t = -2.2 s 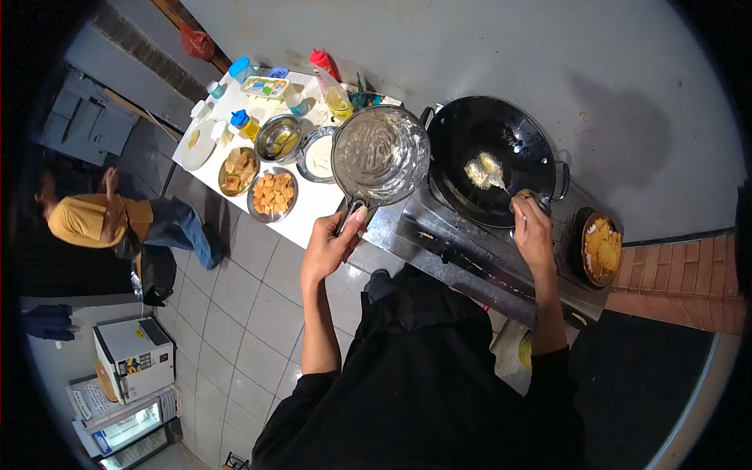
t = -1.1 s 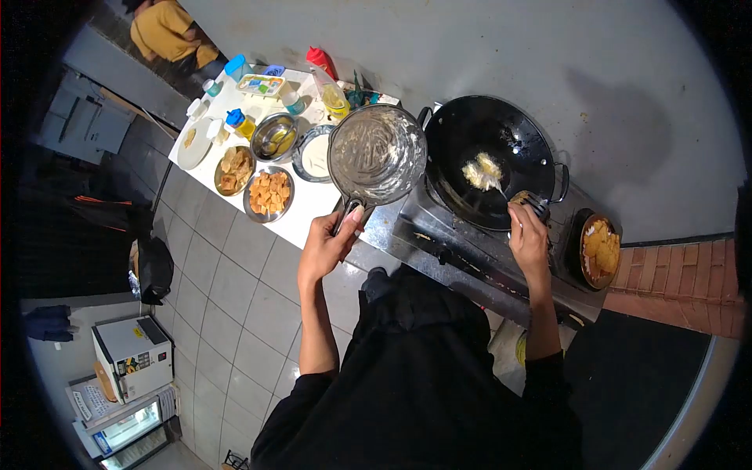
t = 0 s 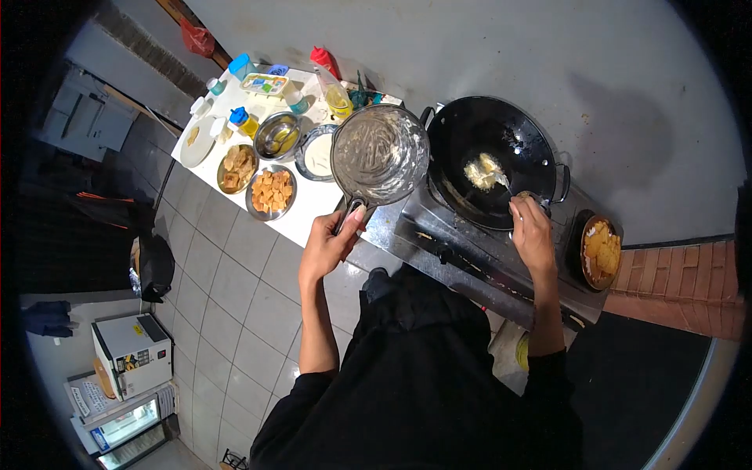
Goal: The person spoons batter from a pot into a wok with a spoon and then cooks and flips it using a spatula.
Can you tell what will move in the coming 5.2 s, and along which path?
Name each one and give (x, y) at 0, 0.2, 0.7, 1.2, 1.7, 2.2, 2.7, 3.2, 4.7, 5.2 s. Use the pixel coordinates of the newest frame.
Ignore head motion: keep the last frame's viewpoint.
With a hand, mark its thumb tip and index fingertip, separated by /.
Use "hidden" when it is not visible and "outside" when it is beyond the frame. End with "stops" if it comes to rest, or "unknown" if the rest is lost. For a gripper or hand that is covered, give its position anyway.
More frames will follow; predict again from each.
small metal batter pot: (380, 154) (379, 154) (380, 155) (379, 156) (379, 157) (381, 156) (398, 159) (425, 157) (436, 157) (439, 158)
metal spoon: (505, 184) (511, 179) (502, 190) (501, 194) (508, 179) (513, 176) (544, 167) (475, 173) (484, 158) (475, 145)
left hand: (362, 211)/(359, 234) (361, 212)/(359, 233) (361, 214)/(360, 235) (361, 215)/(358, 237) (360, 215)/(358, 238) (362, 215)/(358, 237) (376, 215)/(371, 238) (407, 218)/(390, 236) (417, 221)/(405, 244) (422, 221)/(408, 247)
right hand: (511, 208)/(513, 201) (518, 207)/(521, 198) (513, 204)/(512, 197) (511, 206)/(510, 202) (515, 204)/(517, 196) (533, 206)/(531, 196) (605, 209)/(587, 200) (529, 192)/(514, 192) (526, 178)/(510, 174) (517, 160)/(494, 155)

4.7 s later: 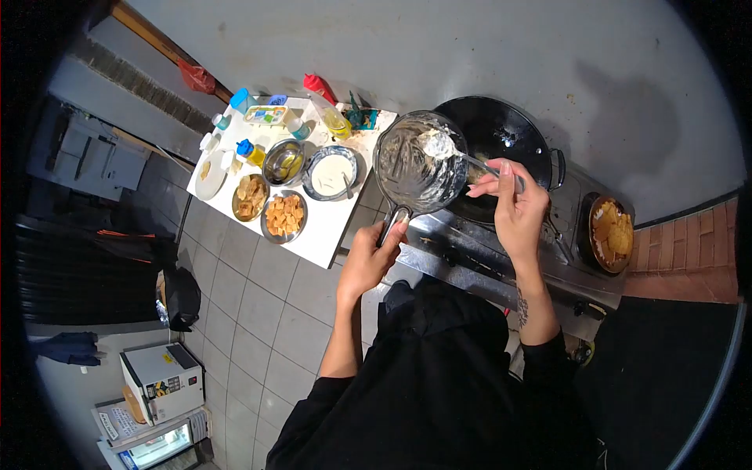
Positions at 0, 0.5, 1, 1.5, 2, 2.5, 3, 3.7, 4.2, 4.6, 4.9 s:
small metal batter pot: (421, 162) (423, 162) (382, 168) (330, 220) (322, 222) stops
metal spoon: (458, 154) (446, 143) (403, 152) (435, 153) (427, 177) (451, 179) (482, 170) (461, 144) (456, 145) (456, 152) (453, 153)
slotted metal spatula: (553, 230) (553, 230) (553, 230) (553, 230) (553, 230) (553, 230) (553, 230) (534, 214) (524, 187) (501, 177) (498, 177)
fried batter fritter: (480, 170) (480, 170) (480, 170) (480, 170) (480, 170) (480, 170) (480, 170) (480, 170) (480, 170) (472, 158) (466, 156)
left hand: (406, 224)/(400, 248) (410, 223)/(403, 250) (365, 223)/(368, 249) (335, 261)/(328, 273) (319, 254)/(309, 254) (389, 212)/(395, 221) (484, 210)/(487, 215) (439, 165)/(436, 179) (433, 161)/(432, 174) stops
right hand: (501, 166)/(487, 165) (488, 149)/(469, 150) (487, 161)/(460, 158) (499, 181)/(482, 169) (478, 209)/(473, 197) (463, 237)/(464, 218) (486, 233)/(492, 230) (554, 251)/(560, 244) (548, 234)/(552, 226) (527, 216)/(531, 211) (528, 215)/(533, 207)

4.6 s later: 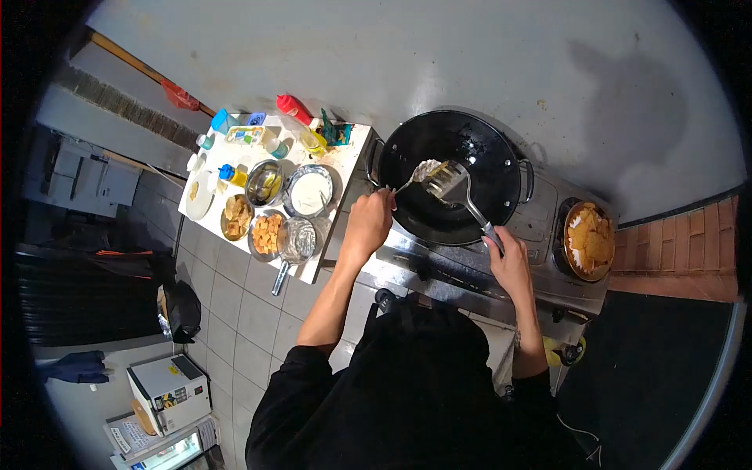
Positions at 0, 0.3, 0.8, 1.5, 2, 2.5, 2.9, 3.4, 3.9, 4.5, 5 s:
metal spoon: (412, 179) (409, 180) (409, 173) (414, 179) (417, 179) (429, 180) (441, 175) (434, 168) (425, 159) (446, 169) (454, 164)
slotted metal spatula: (463, 197) (460, 198) (480, 202) (500, 188) (506, 194) (511, 197) stops
fried batter fritter: (438, 175) (431, 173) (446, 185) stops
left hand: (390, 195)/(389, 206) (387, 196)/(385, 205) (386, 192)/(384, 202) (389, 189)/(387, 206) (393, 185)/(386, 195) (411, 184)/(402, 189) (425, 176)/(415, 178) (419, 169)/(409, 172) (407, 162)/(398, 165) (427, 171)/(417, 175) (433, 168)/(425, 170)
right hand: (487, 238)/(493, 232) (489, 237)/(495, 228) (506, 241)/(511, 235) (524, 228)/(507, 239) (528, 240)/(514, 248) (530, 245)/(519, 253) stops

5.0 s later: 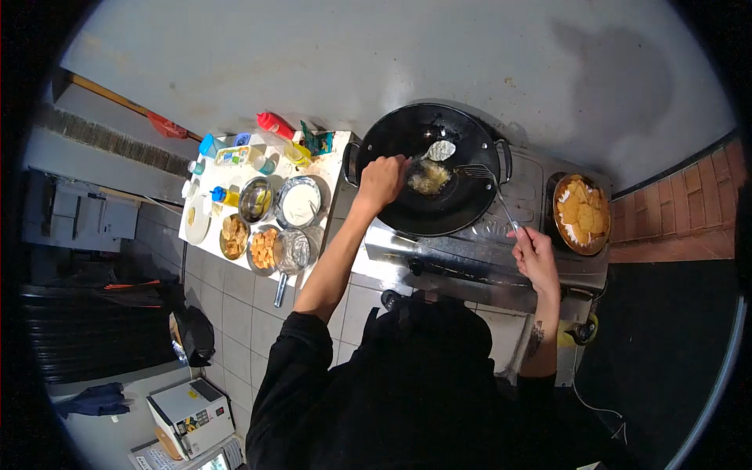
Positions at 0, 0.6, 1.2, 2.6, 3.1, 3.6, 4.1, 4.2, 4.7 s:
metal spoon: (428, 155) (357, 165) (275, 282) hidden hidden hidden hidden hidden hidden
slotted metal spatula: (492, 182) (489, 213) (497, 198) (473, 162) (464, 154) (445, 156) (455, 160) (453, 159) (433, 140)
fried batter fritter: (429, 177) (429, 177) (429, 177) (429, 177) (429, 177) (429, 177) (420, 175) (418, 171) (405, 163)
left hand: (407, 162)/(400, 165) (324, 187)/(322, 210) (274, 295)/(286, 308) (306, 224)/(306, 221) (341, 161)/(337, 161) (343, 152)/(340, 159) stops
right hand: (517, 229)/(509, 239) (510, 254)/(517, 251) (522, 238)/(526, 231) (514, 169)/(523, 167) (472, 133)/(480, 137) (463, 132)/(471, 139) (489, 139)/(492, 145) (485, 137)/(489, 144) (461, 114)/(465, 124)

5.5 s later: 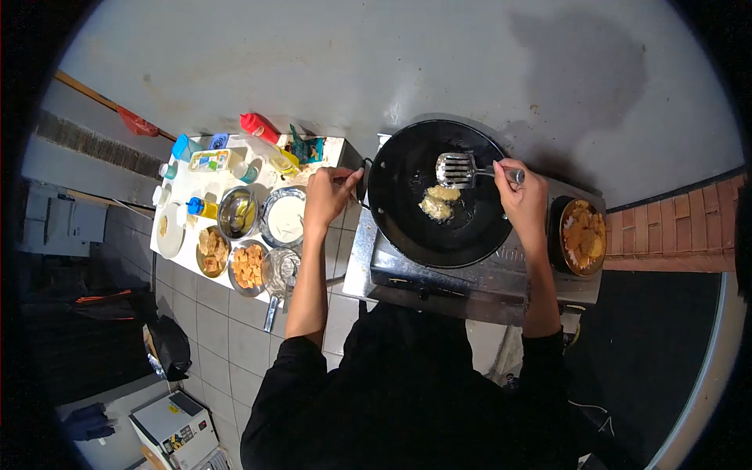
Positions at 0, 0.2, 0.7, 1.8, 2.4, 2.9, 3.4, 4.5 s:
slotted metal spatula: (470, 172) (477, 189) (476, 185) (474, 202) (474, 207) (471, 216) (479, 206) (475, 213)
right hand: (496, 166)/(502, 169) (502, 174)/(508, 180) (501, 183)/(507, 189) (502, 215)/(504, 211) (517, 214)/(513, 215) (505, 232)/(508, 228) (513, 209)/(513, 211) (515, 207)/(510, 215)

